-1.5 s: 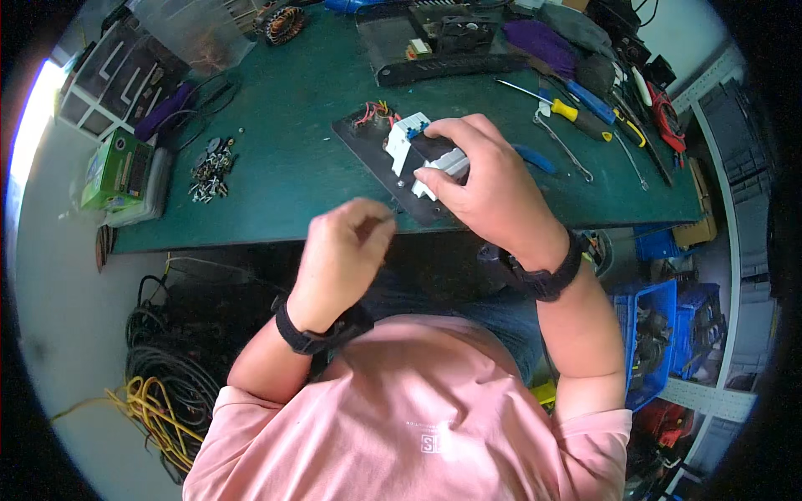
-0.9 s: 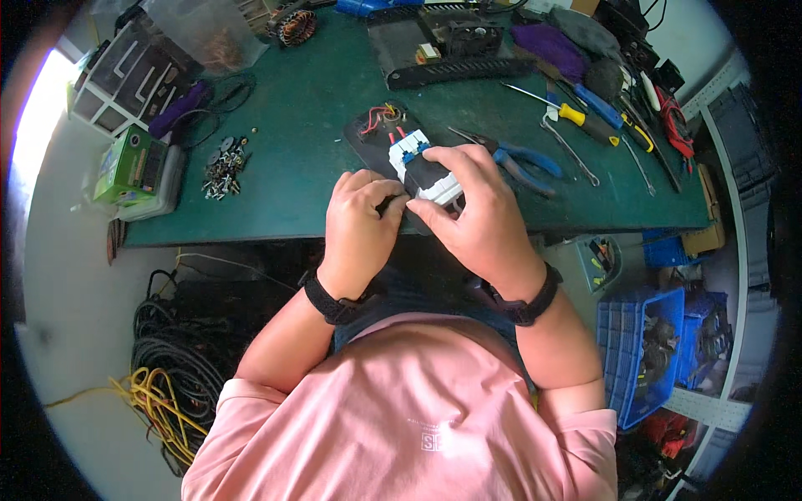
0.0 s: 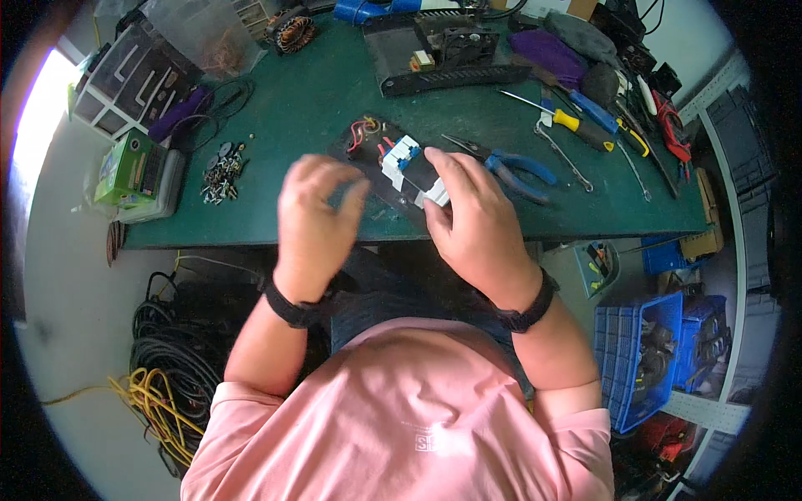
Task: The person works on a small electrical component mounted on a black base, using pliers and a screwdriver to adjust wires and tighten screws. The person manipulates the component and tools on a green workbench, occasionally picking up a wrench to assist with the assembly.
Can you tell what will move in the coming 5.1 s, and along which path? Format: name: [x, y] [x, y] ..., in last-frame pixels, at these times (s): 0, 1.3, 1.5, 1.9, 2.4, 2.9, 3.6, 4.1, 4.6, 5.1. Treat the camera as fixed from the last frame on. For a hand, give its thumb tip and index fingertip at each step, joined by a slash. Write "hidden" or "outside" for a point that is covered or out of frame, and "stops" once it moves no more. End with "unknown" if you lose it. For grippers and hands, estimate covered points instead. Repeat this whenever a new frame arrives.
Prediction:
black panel with white circuit breaker: [397, 172] [372, 187] [374, 186] [371, 186] [398, 141] [409, 152] [430, 157] [438, 158] [439, 152] [413, 153]
blue-handled needle-nose pliers: [499, 162] [499, 162] [499, 165] [498, 162] [534, 260] [500, 250] [491, 228] [491, 228] [480, 230] [482, 237]
left hand: [360, 186]/[354, 174] [346, 245]/[304, 163] [349, 247]/[302, 163] [362, 243]/[295, 157] [397, 154]/[338, 86] [414, 176]/[386, 64] [432, 186]/[429, 67] [441, 184]/[442, 68] [450, 169]/[448, 69] [418, 178]/[388, 66]
right hand: [428, 202]/[434, 153] [533, 175]/[524, 135] [532, 185]/[525, 147] [517, 179]/[515, 149] [541, 291]/[517, 286] [513, 285]/[516, 275] [511, 261]/[513, 243] [507, 259]/[506, 236] [495, 247]/[505, 220] [491, 269]/[500, 251]

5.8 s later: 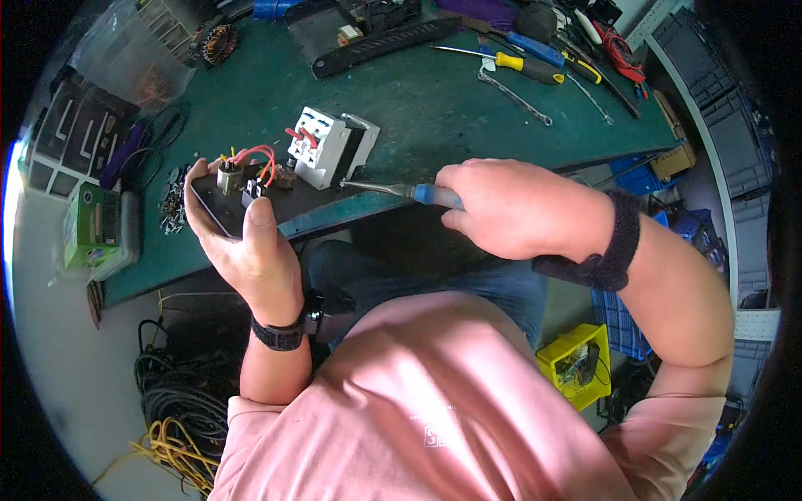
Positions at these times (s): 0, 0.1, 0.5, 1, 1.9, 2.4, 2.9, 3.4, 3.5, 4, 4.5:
black panel with white circuit breaker: [288, 175] [290, 178] [301, 182] [295, 190] [262, 178] [282, 203] [276, 208] [274, 207] [274, 206] [275, 207] [268, 202]
blue-handled needle-nose pliers: [424, 193] [423, 192] [426, 198] [420, 209] [436, 179] [419, 198] [411, 200] [410, 198] [410, 198] [407, 202] [399, 194]
left hand: [256, 191]/[203, 162] [261, 194]/[204, 168] [305, 215]/[204, 178] [285, 237]/[205, 185] [200, 234]/[176, 171] [307, 257]/[185, 211] [294, 261]/[176, 226] [286, 257]/[178, 222] [287, 256]/[178, 221] [291, 259]/[177, 224] [234, 233]/[178, 203]
right hand: [454, 224]/[461, 207] [454, 221]/[461, 204] [452, 224]/[457, 203] [436, 219]/[443, 199] [455, 181]/[452, 161] [454, 202]/[452, 187] [447, 204]/[442, 189] [446, 202]/[441, 186] [448, 202]/[443, 187] [442, 206]/[440, 191] [423, 189]/[426, 180]

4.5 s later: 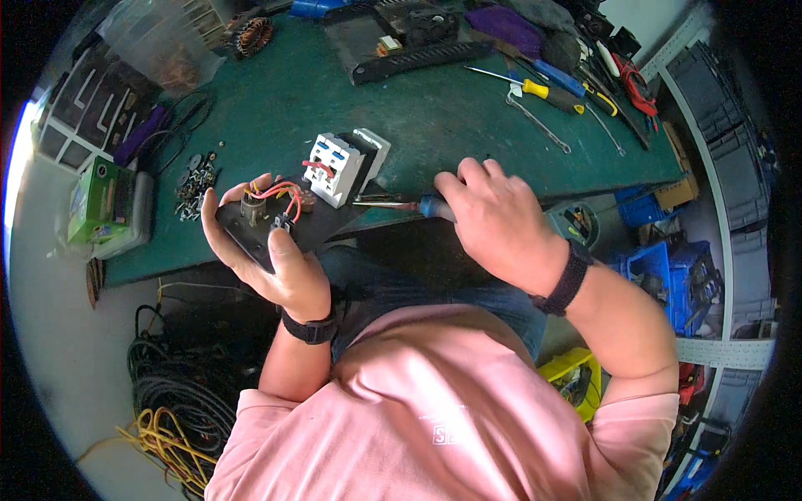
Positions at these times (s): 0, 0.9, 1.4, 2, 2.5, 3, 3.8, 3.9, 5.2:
black panel with white circuit breaker: [307, 198] [286, 175] [286, 183] [305, 191] [297, 200] [290, 203] [288, 203] [288, 203] [275, 193]
blue-handled needle-nose pliers: [429, 205] [450, 179] [441, 181] [412, 198] [412, 204] [406, 199] [405, 200] [405, 200] [392, 190]
left hand: [272, 224]/[209, 186] [199, 223]/[183, 176] [276, 267]/[172, 207] [361, 232]/[200, 222] [308, 242]/[202, 228] [307, 248]/[205, 233] [303, 247]/[207, 229] [303, 247]/[207, 229] [253, 235]/[193, 209]
right hand: [451, 203]/[455, 195] [478, 178]/[477, 162] [466, 186]/[468, 171] [430, 213]/[443, 191] [444, 214]/[448, 200] [439, 209]/[443, 194] [435, 202]/[437, 190] [434, 202]/[437, 190] [417, 185]/[418, 175]

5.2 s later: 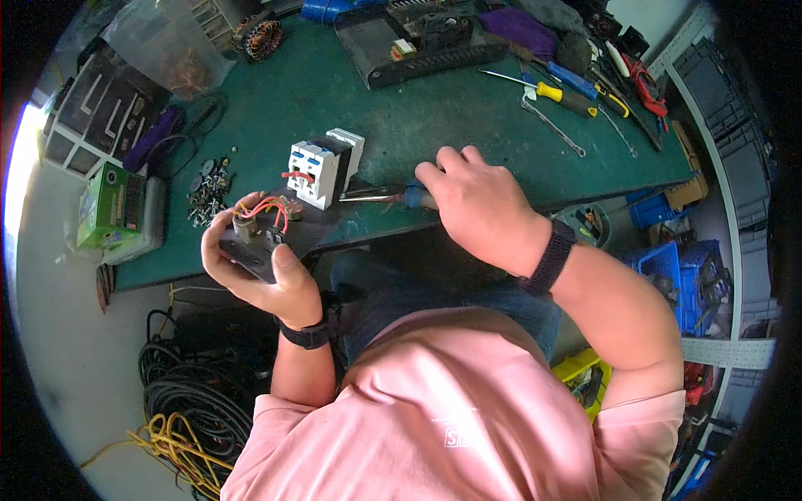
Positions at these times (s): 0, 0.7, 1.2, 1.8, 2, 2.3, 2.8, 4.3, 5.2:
black panel with white circuit breaker: [298, 200] [282, 179] [302, 191] [298, 192] [298, 190] [302, 194] [311, 195] [321, 203] [316, 191]
blue-handled needle-nose pliers: [412, 195] [437, 177] [430, 181] [433, 181] [435, 185] [434, 185] [433, 184] [434, 190] [433, 179]
left hand: [277, 245]/[211, 217] [230, 238]/[194, 214] [313, 258]/[209, 229] [285, 252]/[210, 225] [285, 256]/[210, 227] [309, 258]/[212, 235] [326, 249]/[222, 236] [342, 242]/[254, 240] [221, 233]/[219, 190]
right hand: [437, 190]/[438, 180] [463, 177]/[461, 162] [462, 179]/[460, 167] [465, 178]/[464, 165] [462, 185]/[463, 169] [466, 189]/[463, 171] [466, 186]/[463, 171] [460, 192]/[460, 178] [455, 167]/[455, 154]

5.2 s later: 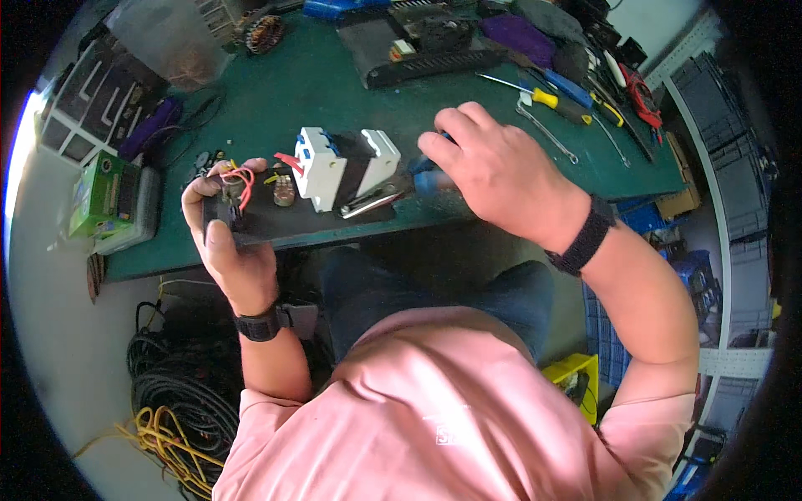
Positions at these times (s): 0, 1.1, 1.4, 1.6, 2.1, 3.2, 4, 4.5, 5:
black panel with white circuit breaker: [307, 188] [338, 190] [342, 186] [349, 181] [351, 178] [391, 159] [382, 189] stops
blue-handled needle-nose pliers: [424, 180] [509, 147] stops
left hand: [211, 226]/[211, 183] [292, 217]/[250, 175] [312, 217]/[284, 168] [344, 204]/[337, 150] [341, 191]/[338, 148] [369, 178]/[371, 167] [370, 225]/[372, 211] [369, 224]/[373, 213] [378, 227]/[383, 211]
right hand: [446, 169]/[446, 156] [386, 198]/[370, 148] [385, 188]/[376, 149] [392, 187]/[381, 148] [385, 186]/[379, 143] [422, 141]/[422, 127] [414, 167]/[413, 146] [412, 161]/[409, 145] [418, 177]/[406, 151]

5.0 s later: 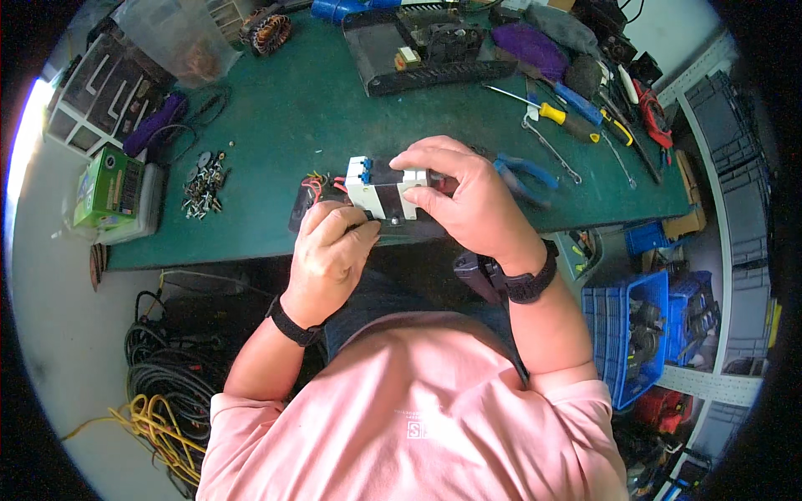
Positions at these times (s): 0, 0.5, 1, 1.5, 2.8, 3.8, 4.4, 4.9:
black panel with white circuit breaker: [373, 200] [379, 207] [389, 220] [396, 221] [397, 208] [394, 209] [399, 210] [401, 210]
silver ring wrench: [551, 150] [551, 150] [551, 150] [551, 150] [551, 150] [555, 196] [453, 259] [417, 263]
left hand: [371, 239]/[376, 225] [337, 272]/[315, 182] [365, 288]/[330, 211] [371, 288]/[340, 219] [369, 281]/[338, 205] [372, 271]/[348, 197] [381, 268]/[359, 202] [384, 271]/[363, 209]
right hand: [412, 194]/[402, 167] [446, 202]/[439, 175] [427, 229]/[437, 225] [434, 225]/[440, 221] [591, 167]/[597, 156] [548, 197]/[545, 199] [452, 251]/[438, 265] [423, 248]/[405, 260]

